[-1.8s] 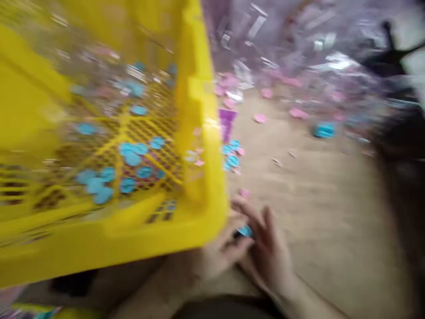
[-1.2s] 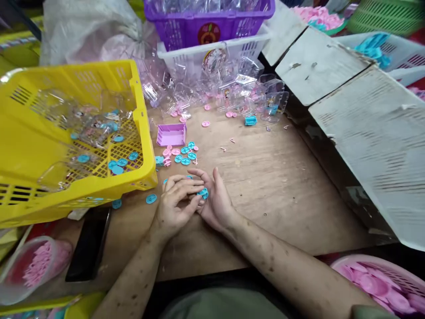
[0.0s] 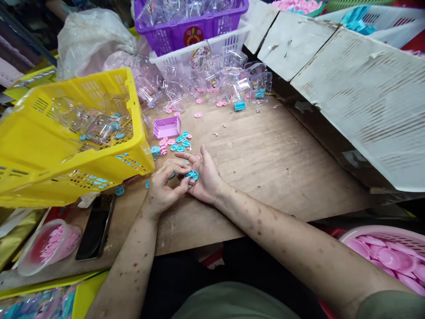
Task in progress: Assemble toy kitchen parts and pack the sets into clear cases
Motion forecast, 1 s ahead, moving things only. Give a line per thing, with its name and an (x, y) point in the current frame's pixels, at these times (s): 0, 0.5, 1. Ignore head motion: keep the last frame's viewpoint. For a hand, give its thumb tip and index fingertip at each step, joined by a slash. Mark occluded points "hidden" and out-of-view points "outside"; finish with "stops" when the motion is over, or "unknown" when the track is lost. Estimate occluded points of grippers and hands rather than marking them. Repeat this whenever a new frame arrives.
left hand: (190, 178)/(188, 175) (190, 179)/(191, 179) (189, 197)/(188, 167)
right hand: (200, 146)/(176, 154) (198, 145)/(176, 156) (176, 152)/(178, 156)

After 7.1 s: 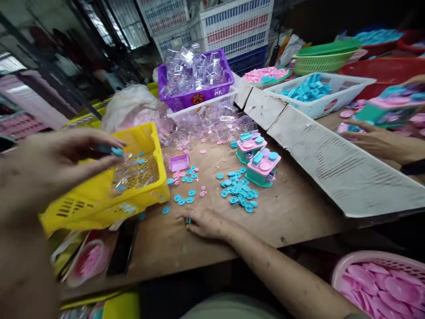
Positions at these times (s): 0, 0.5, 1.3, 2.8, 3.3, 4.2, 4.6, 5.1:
stack of blue plastic wheels: (189, 221) (214, 232) stops
small blue plastic wheel: (114, 152) (193, 225) (188, 225) (199, 236) (204, 236) (205, 224) (225, 214) (225, 215)
left hand: (123, 180)/(119, 166) (192, 228)/(194, 225) (186, 230)/(187, 227) (201, 237)/(205, 230) (203, 241)/(205, 233) (204, 230)/(207, 221) (221, 211)/(225, 209) (222, 213)/(227, 209)
right hand: (188, 228)/(174, 222) (214, 235)/(209, 223) (232, 216)/(225, 206) (216, 219)/(224, 216) (248, 228)/(252, 221) (243, 236)/(249, 233) (245, 240)/(249, 232) (247, 237)/(248, 229)

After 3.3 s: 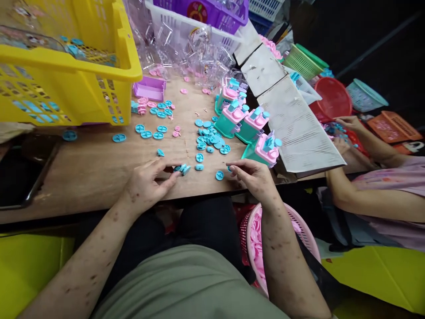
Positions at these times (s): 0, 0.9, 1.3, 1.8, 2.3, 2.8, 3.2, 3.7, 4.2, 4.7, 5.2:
small blue plastic wheel: (178, 168) (184, 154) (199, 157) (200, 157) (201, 159) (180, 157) (165, 159) hidden hidden hidden hidden
small blue plastic wheel: (219, 175) (219, 176) (220, 177) (221, 177) (221, 177) (194, 168) stops
left hand: (176, 172)/(179, 166) (183, 160)/(186, 153) (197, 152)/(201, 152) (198, 154)/(202, 153) (198, 157)/(199, 162) (178, 156)/(179, 160) (172, 151)/(167, 153) (192, 164)/(197, 164) (180, 158)/(184, 159) (178, 158)/(182, 159) (176, 158)/(181, 159)
right hand: (227, 166)/(226, 165) (219, 174)/(218, 175) (222, 176)/(219, 175) (223, 175)/(218, 173) (221, 174)/(218, 172) (198, 166)/(194, 163) (210, 153)/(206, 146) (226, 160)/(224, 155) (225, 143)/(223, 145) stops

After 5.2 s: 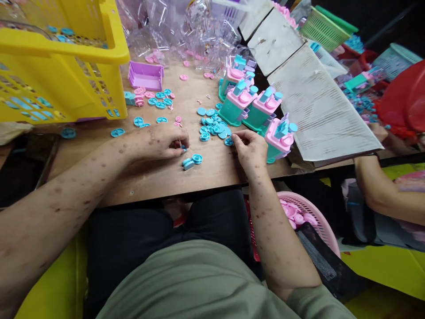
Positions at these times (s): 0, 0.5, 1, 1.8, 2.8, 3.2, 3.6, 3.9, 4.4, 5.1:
small blue plastic wheel: hidden (154, 148) (154, 148) (154, 148) (154, 148) (145, 143) (112, 133) (114, 133) (120, 131) (117, 134)
small blue plastic wheel: hidden hidden hidden hidden (161, 121) (161, 121) (158, 127) stops
left hand: (178, 152)/(184, 152) (179, 138)/(183, 136) (170, 116)/(173, 112) (188, 132)/(188, 135) (144, 137)/(148, 131) (144, 147)/(150, 143) (113, 135)/(114, 127) (102, 130)/(106, 123) (118, 133)/(124, 133) (112, 134)/(115, 132)
right hand: (232, 136)/(230, 138) (223, 145)/(222, 142) (201, 137)/(192, 141) (226, 140)/(217, 137) (205, 122)/(197, 120) (204, 120)/(196, 115) (161, 120)/(154, 121) (162, 125)/(155, 126) stops

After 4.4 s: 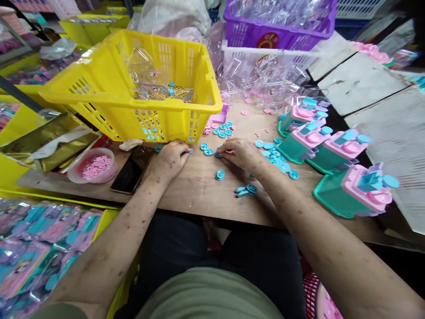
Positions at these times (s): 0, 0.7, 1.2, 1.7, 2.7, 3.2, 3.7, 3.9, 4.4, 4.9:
small blue plastic wheel: (191, 152) (189, 154) (187, 156) (187, 155) (184, 159) (182, 161) (181, 162) (182, 162) (181, 163) (190, 166)
left hand: (189, 153)/(192, 153) (186, 153)/(187, 152) (185, 150)/(185, 148) (185, 153)/(189, 151) (186, 160)/(190, 156) (176, 154)/(177, 150) (176, 159)/(177, 155) (178, 159)/(179, 158) (182, 162)/(179, 166) (188, 167)/(188, 164)
right hand: (220, 154)/(216, 155) (222, 154)/(216, 153) (221, 154)/(216, 154) (221, 154)/(216, 153) (221, 153)/(216, 154) (221, 154)/(215, 153) (222, 154)/(215, 153) (222, 154)/(215, 153) (220, 154)/(214, 153) (220, 166)/(211, 157)

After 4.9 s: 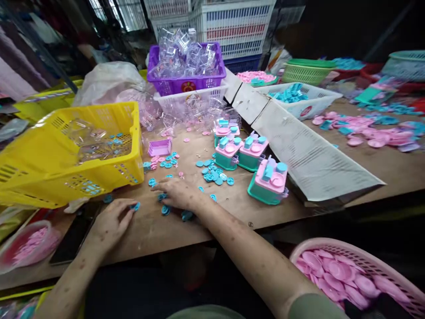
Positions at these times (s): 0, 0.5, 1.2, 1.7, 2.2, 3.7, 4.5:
left hand: (132, 209)/(136, 205) (199, 175)/(208, 172) (192, 173)/(196, 173) (199, 181)/(202, 183) (207, 183)/(207, 182) (194, 168)/(200, 165) (190, 173)/(193, 171)
right hand: (164, 197)/(153, 191) (219, 179)/(212, 176) (214, 177)/(212, 179) (215, 178)/(210, 179) (216, 181)/(210, 182) (212, 175)/(206, 172) (202, 173)/(203, 172)

